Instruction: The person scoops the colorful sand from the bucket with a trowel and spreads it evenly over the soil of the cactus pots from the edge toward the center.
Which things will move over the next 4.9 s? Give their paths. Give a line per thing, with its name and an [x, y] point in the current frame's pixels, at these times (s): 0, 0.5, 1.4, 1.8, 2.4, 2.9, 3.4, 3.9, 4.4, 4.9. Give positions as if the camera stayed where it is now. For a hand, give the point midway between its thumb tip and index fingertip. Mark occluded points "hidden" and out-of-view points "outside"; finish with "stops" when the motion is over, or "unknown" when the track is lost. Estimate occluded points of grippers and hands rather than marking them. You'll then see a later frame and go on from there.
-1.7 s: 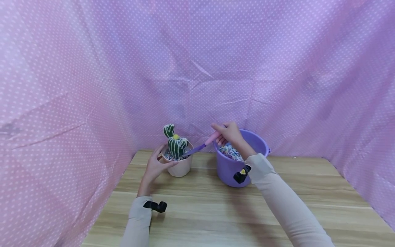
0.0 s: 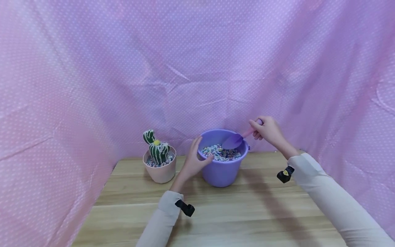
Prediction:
purple trowel with pink handle: [242, 137] [236, 138] [232, 143] [231, 143] [231, 143] [230, 142] [230, 141] [230, 140] [231, 140] [237, 134]
right hand: [251, 125] [238, 126] [238, 131] [239, 130] [239, 131] [240, 131] [241, 130] [242, 131] [242, 131] [248, 125]

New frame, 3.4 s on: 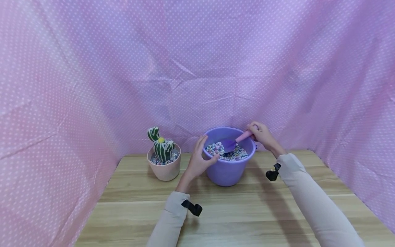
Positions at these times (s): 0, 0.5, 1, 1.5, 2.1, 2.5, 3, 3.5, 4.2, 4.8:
purple trowel with pink handle: [236, 141] [237, 139] [238, 139] [244, 134] [244, 134] [240, 132] [221, 134] [207, 136] [200, 137] [199, 137]
left hand: [212, 146] [212, 146] [211, 146] [211, 146] [209, 150] [175, 145] [151, 152] [156, 155] [153, 155] [152, 154]
right hand: [248, 129] [250, 130] [250, 130] [257, 124] [258, 124] [255, 122] [233, 122] [218, 125] [210, 125] [208, 125]

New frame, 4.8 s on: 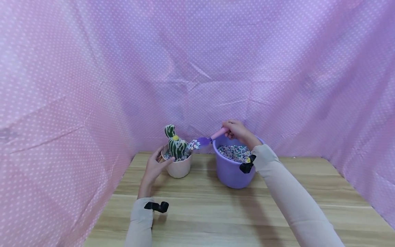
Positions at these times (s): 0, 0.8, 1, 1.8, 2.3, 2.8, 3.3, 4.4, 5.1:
purple trowel with pink handle: [212, 138] [211, 138] [209, 139] [208, 140] [209, 138] [208, 140] [206, 142] stops
right hand: [221, 127] [219, 126] [217, 127] [216, 127] [217, 126] [216, 127] [214, 130] stops

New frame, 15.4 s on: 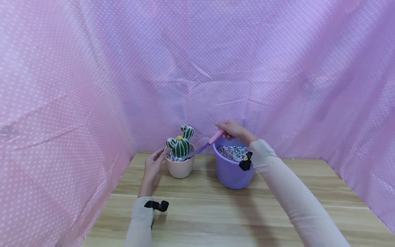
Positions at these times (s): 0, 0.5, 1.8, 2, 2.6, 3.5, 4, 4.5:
purple trowel with pink handle: [209, 142] [229, 132] [247, 144] [245, 143] [241, 146] stops
left hand: [162, 151] [158, 141] [216, 143] stops
right hand: [214, 131] [240, 121] [255, 134] [253, 134] [251, 138] stops

